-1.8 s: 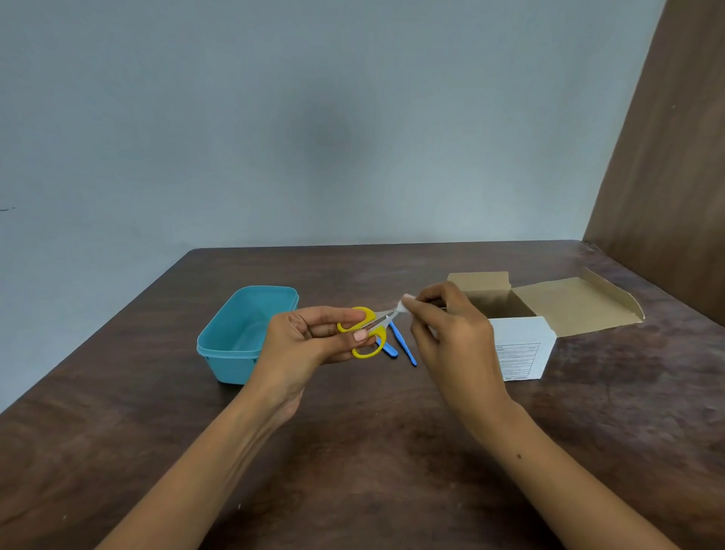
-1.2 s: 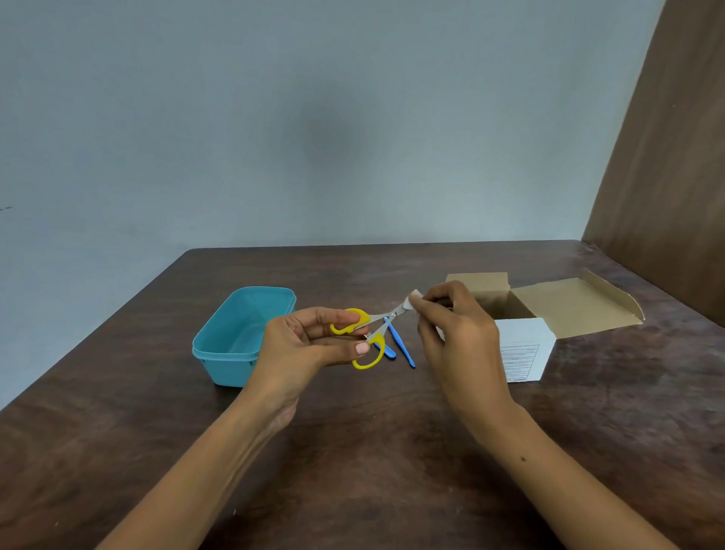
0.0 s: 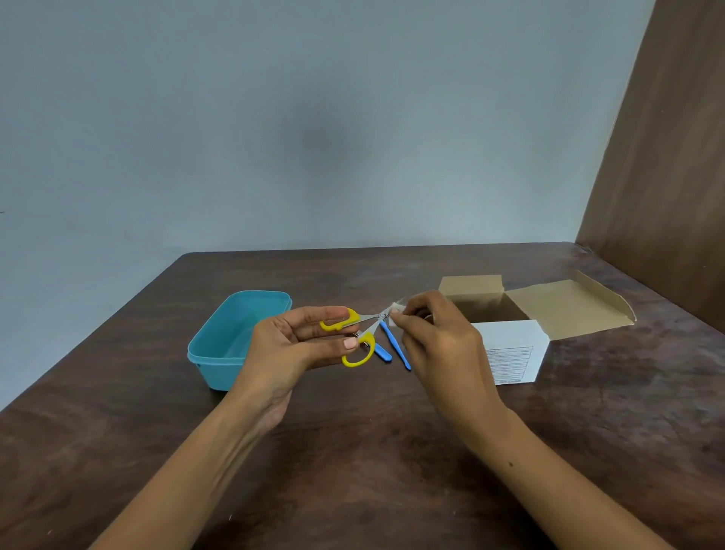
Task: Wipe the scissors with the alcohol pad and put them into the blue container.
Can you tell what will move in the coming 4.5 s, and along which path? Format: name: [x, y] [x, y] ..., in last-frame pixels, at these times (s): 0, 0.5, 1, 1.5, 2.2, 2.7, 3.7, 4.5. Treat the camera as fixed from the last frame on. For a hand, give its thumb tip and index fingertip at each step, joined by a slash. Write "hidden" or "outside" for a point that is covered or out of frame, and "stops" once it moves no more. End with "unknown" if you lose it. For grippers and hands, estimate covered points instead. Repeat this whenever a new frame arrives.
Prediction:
small yellow-handled scissors: [367, 325] [370, 330] [368, 336] [377, 330] [387, 399] [390, 406] [365, 340] [368, 342]
white alcohol pad: [394, 313] [395, 311] [402, 321] [413, 322] [396, 350] [400, 351] [368, 332] [385, 314]
left hand: [357, 348]/[352, 314] [359, 353]/[355, 318] [351, 344]/[357, 326] [376, 344]/[380, 326] [359, 357]/[361, 342] [396, 414]/[399, 401] [360, 335]/[372, 336] [364, 351]/[363, 342]
right hand: [403, 324]/[399, 321] [404, 321]/[397, 320] [417, 337]/[403, 318] [420, 320]/[408, 319] [398, 348]/[384, 343] [399, 348]/[388, 340] [380, 331]/[369, 327] [405, 316]/[392, 307]

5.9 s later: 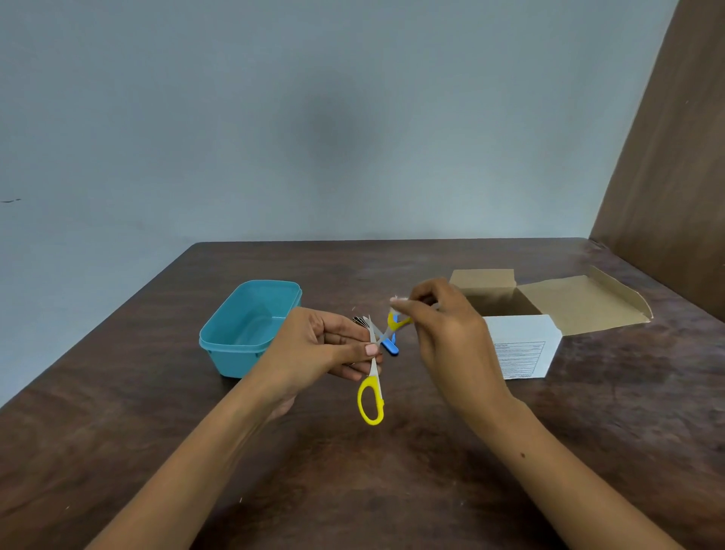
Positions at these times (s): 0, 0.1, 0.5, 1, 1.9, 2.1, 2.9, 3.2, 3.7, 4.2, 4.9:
small yellow-handled scissors: [377, 346] [378, 346] [367, 327] [364, 324] [347, 308] [347, 306] [371, 314] [370, 313] [357, 302] [353, 298] [362, 308]
white alcohol pad: [398, 304] [417, 293] [363, 327] [364, 335] [370, 352] [391, 339] [388, 328] [384, 338] [387, 335] [407, 323] [411, 321]
left hand: [377, 352]/[375, 343] [375, 349]/[374, 343] [360, 330]/[364, 330] [358, 323]/[361, 324] [342, 307]/[342, 304] [341, 306]/[339, 304] [363, 318]/[363, 314] [360, 313]/[359, 309] [349, 303]/[348, 299] [344, 300]/[344, 297] [359, 315]/[343, 290]
right hand: [420, 317]/[400, 301] [436, 307]/[418, 291] [378, 338]/[359, 325] [379, 348]/[361, 340] [381, 358]/[367, 359] [397, 335]/[391, 339] [395, 333]/[382, 322] [396, 342]/[381, 337] [393, 344]/[384, 338] [400, 332]/[404, 327] [402, 330]/[411, 326]

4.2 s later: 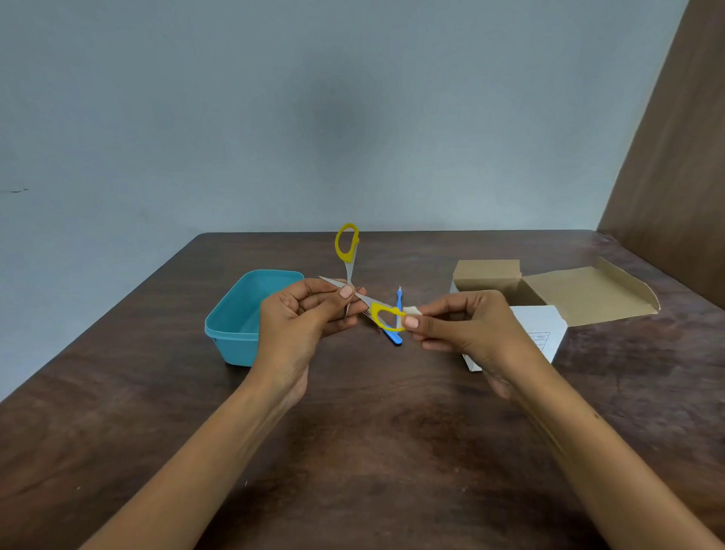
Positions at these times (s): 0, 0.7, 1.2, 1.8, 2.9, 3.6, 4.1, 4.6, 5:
small yellow-handled scissors: [357, 288] [367, 298] [386, 311] [385, 316] [389, 325] [392, 323] [409, 345] [364, 301] [271, 266]
white alcohol pad: [411, 313] [416, 311] [422, 304] [425, 294] [407, 299] [426, 287] [434, 289] [420, 294] [395, 316]
left hand: [348, 290]/[348, 287] [363, 305]/[347, 280] [376, 320]/[378, 300] [383, 331]/[380, 313] [387, 335]/[396, 340] [390, 331]/[401, 338] [409, 357]/[421, 360] [359, 312]/[362, 316] [276, 273]/[268, 278]
right hand: [405, 322]/[408, 317] [406, 320]/[415, 316] [414, 313]/[424, 308] [418, 297]/[429, 295] [420, 305]/[406, 296] [424, 286]/[418, 282] [428, 285]/[423, 288] [421, 293]/[416, 289] [401, 318]/[388, 312]

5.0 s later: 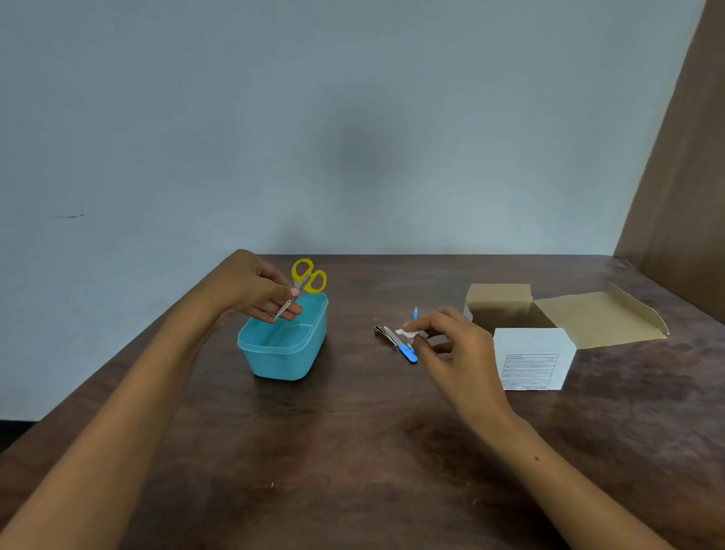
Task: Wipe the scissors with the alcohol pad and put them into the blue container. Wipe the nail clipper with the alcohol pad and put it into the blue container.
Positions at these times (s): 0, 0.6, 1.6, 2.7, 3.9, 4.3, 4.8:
small yellow-handled scissors: [299, 287] [302, 329] stops
white alcohol pad: [410, 335] [416, 333] [431, 333] [427, 326] [422, 329] [422, 331] [414, 331]
silver nail clipper: [384, 336] [384, 336] [389, 335] [408, 332] [409, 335] [408, 337] [398, 329]
left hand: [302, 293]/[295, 298] [306, 311]/[298, 318] [385, 352]/[400, 344] [406, 336]/[410, 348] [416, 348]/[417, 352] [413, 347]/[411, 340] [402, 332]/[419, 331]
right hand: [416, 336]/[403, 330] [421, 336]/[408, 329] [435, 332]/[422, 325] [425, 326]/[429, 323] [414, 334]/[418, 332] [413, 338]/[420, 335] [407, 336]/[410, 331]

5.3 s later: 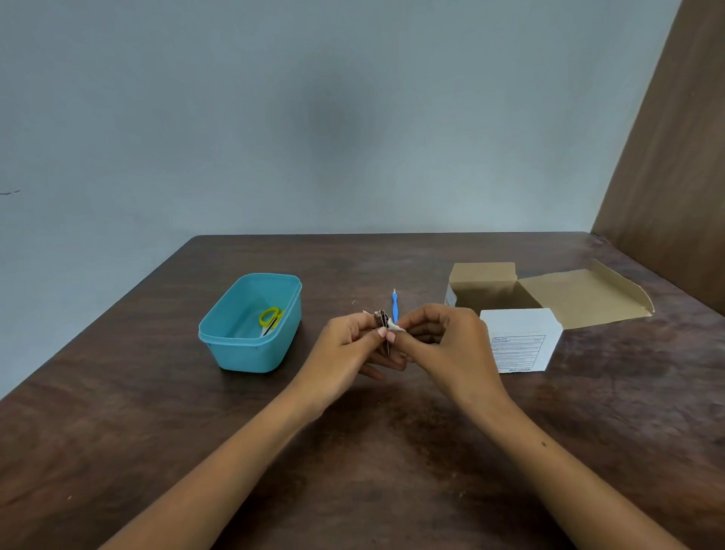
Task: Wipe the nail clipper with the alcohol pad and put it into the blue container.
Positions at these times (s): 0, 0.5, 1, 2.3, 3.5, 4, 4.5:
white alcohol pad: [395, 327] [402, 324] [398, 309] [375, 343] [389, 311] [382, 314] [385, 320]
left hand: [385, 328]/[403, 330] [399, 345]/[382, 325] [391, 326]/[403, 317] [373, 311]/[395, 326] [386, 325]/[406, 327] [382, 322]/[409, 318] [383, 315]/[400, 310]
right hand: [387, 331]/[393, 331] [400, 327]/[402, 325] [401, 312]/[397, 306] [385, 346]/[371, 340] [398, 318]/[389, 309] [395, 321]/[381, 312] [397, 313]/[386, 305]

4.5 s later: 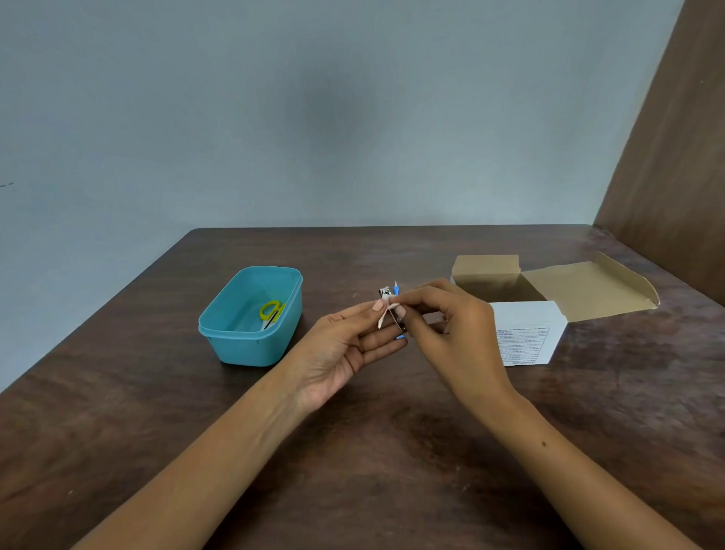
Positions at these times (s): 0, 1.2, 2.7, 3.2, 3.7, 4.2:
white alcohol pad: [389, 313] [383, 326] [405, 307] [406, 314] [422, 280] [387, 303]
silver nail clipper: [390, 307] [382, 305] [388, 321] [387, 331] [390, 315] [381, 305]
left hand: [387, 307]/[404, 302] [382, 304]/[397, 304] [390, 309]/[410, 319] [399, 323]/[414, 328] [390, 313]/[407, 313] [379, 304]/[392, 305]
right hand: [401, 306]/[389, 297] [388, 321]/[383, 320] [403, 314]/[398, 297] [403, 319]/[404, 307] [425, 282]/[421, 271] [397, 308]/[383, 297]

